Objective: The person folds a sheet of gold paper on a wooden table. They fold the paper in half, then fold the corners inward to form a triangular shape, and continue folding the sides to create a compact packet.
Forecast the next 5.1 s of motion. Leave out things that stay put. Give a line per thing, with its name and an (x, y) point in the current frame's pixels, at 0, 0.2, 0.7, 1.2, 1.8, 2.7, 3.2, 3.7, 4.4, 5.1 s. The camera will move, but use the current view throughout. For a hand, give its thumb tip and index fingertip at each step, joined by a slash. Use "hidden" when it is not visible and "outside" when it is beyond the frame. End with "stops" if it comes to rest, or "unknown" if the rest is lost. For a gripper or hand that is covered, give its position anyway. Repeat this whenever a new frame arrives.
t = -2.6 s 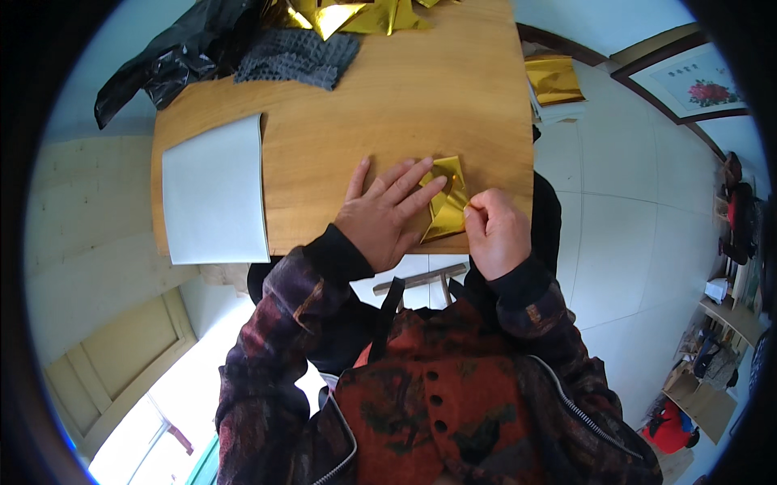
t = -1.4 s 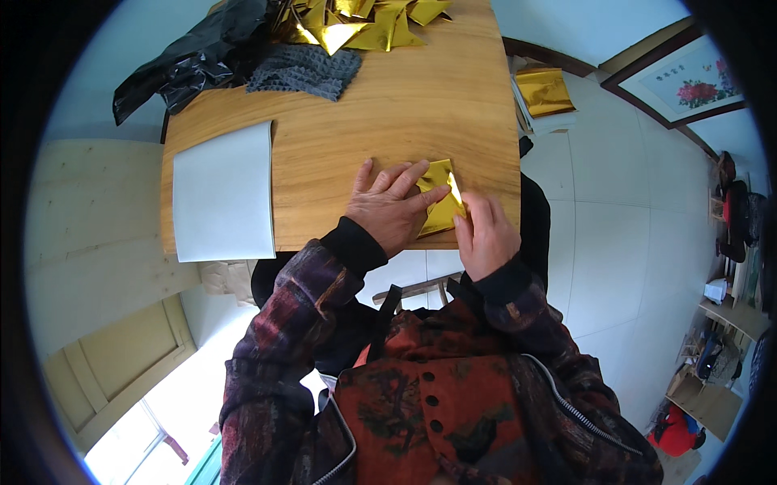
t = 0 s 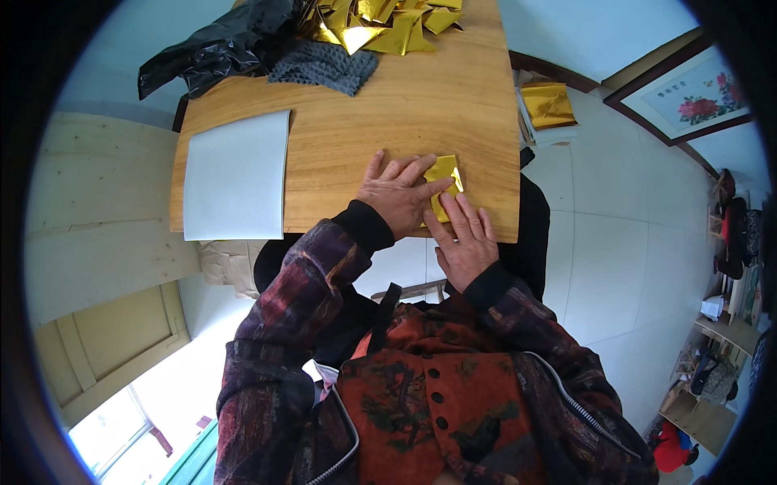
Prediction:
folded gold foil paper: (443, 186) (442, 184) (438, 183) (439, 184) (441, 205) (441, 209) (440, 209) (441, 211) (440, 211) (435, 229)
left hand: (424, 211)/(446, 180) (423, 215)/(445, 179) (419, 201)/(439, 175) (417, 197)/(437, 178) (423, 224)/(437, 197) (428, 232)/(442, 201) (425, 232)/(442, 203) unknown
right hand: (441, 249)/(425, 213) (436, 246)/(419, 213) (430, 254)/(431, 213) (442, 259)/(439, 225) (464, 235)/(462, 228) (462, 223)/(461, 232) (458, 229)/(461, 233) (459, 229)/(460, 226) (450, 233)/(454, 220) (457, 248)/(455, 222)

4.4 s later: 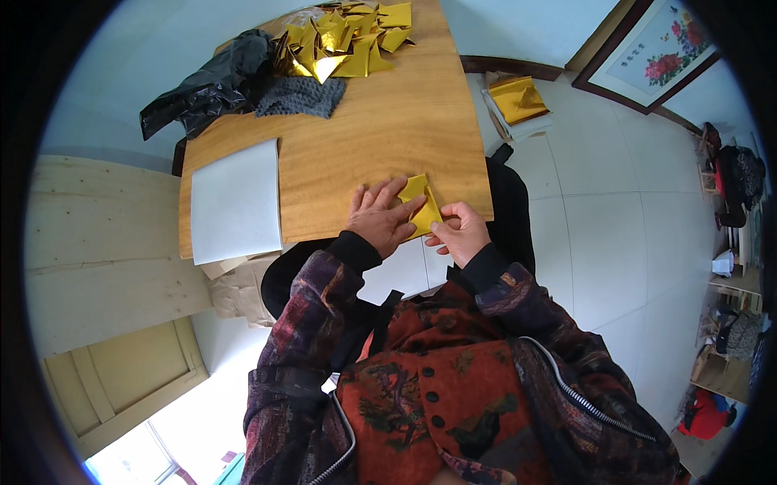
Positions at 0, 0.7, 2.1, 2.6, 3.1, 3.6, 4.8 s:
folded gold foil paper: (421, 207) (416, 220) (416, 261) (420, 253) (405, 186) stops
left hand: (409, 229)/(420, 199) (378, 213)/(371, 188) (387, 242)/(403, 223) (406, 278)/(402, 217) (386, 188)/(376, 160) (428, 253)/(420, 206) (418, 243)/(424, 207)
right hand: (433, 225)/(436, 214) (438, 234)/(433, 212) (435, 246)/(432, 240) (442, 234)/(438, 232) (423, 183)/(424, 183) (419, 188)/(429, 179) (388, 163)/(405, 119)

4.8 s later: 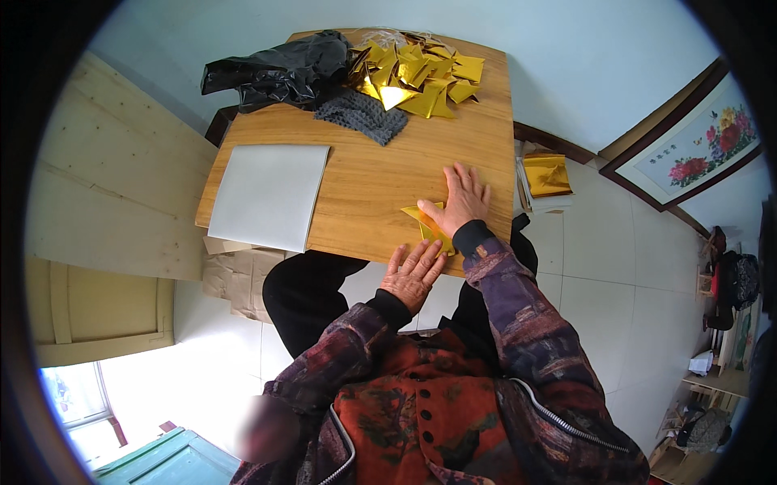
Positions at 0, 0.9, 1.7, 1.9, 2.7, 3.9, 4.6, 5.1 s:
folded gold foil paper: (431, 226) (430, 237) (431, 274) (434, 278) (430, 258) (433, 231) (443, 231) (443, 232)
left hand: (426, 285)/(442, 254) (434, 303)/(439, 263) (404, 266)/(412, 243) (410, 265)/(416, 245) (402, 250)/(403, 230) (432, 267)/(435, 221) unknown
right hand: (422, 204)/(449, 169) (450, 256)/(459, 255) (458, 279)/(460, 280) (460, 275)/(460, 283) (450, 261)/(453, 255) (422, 284)/(444, 219) (445, 291)/(462, 231) (440, 287)/(458, 231)

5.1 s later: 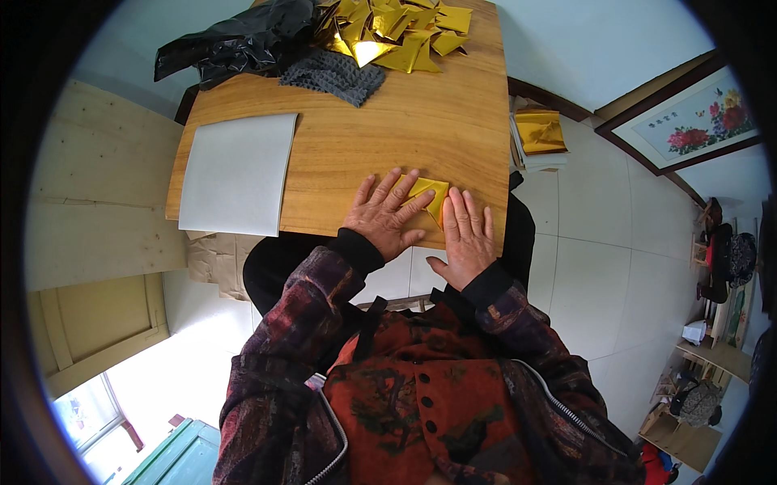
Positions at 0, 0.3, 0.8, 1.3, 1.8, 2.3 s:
right hand: (430, 259)/(448, 198) (438, 251)/(447, 198) (451, 232)/(447, 199) (446, 242)/(437, 199) stops

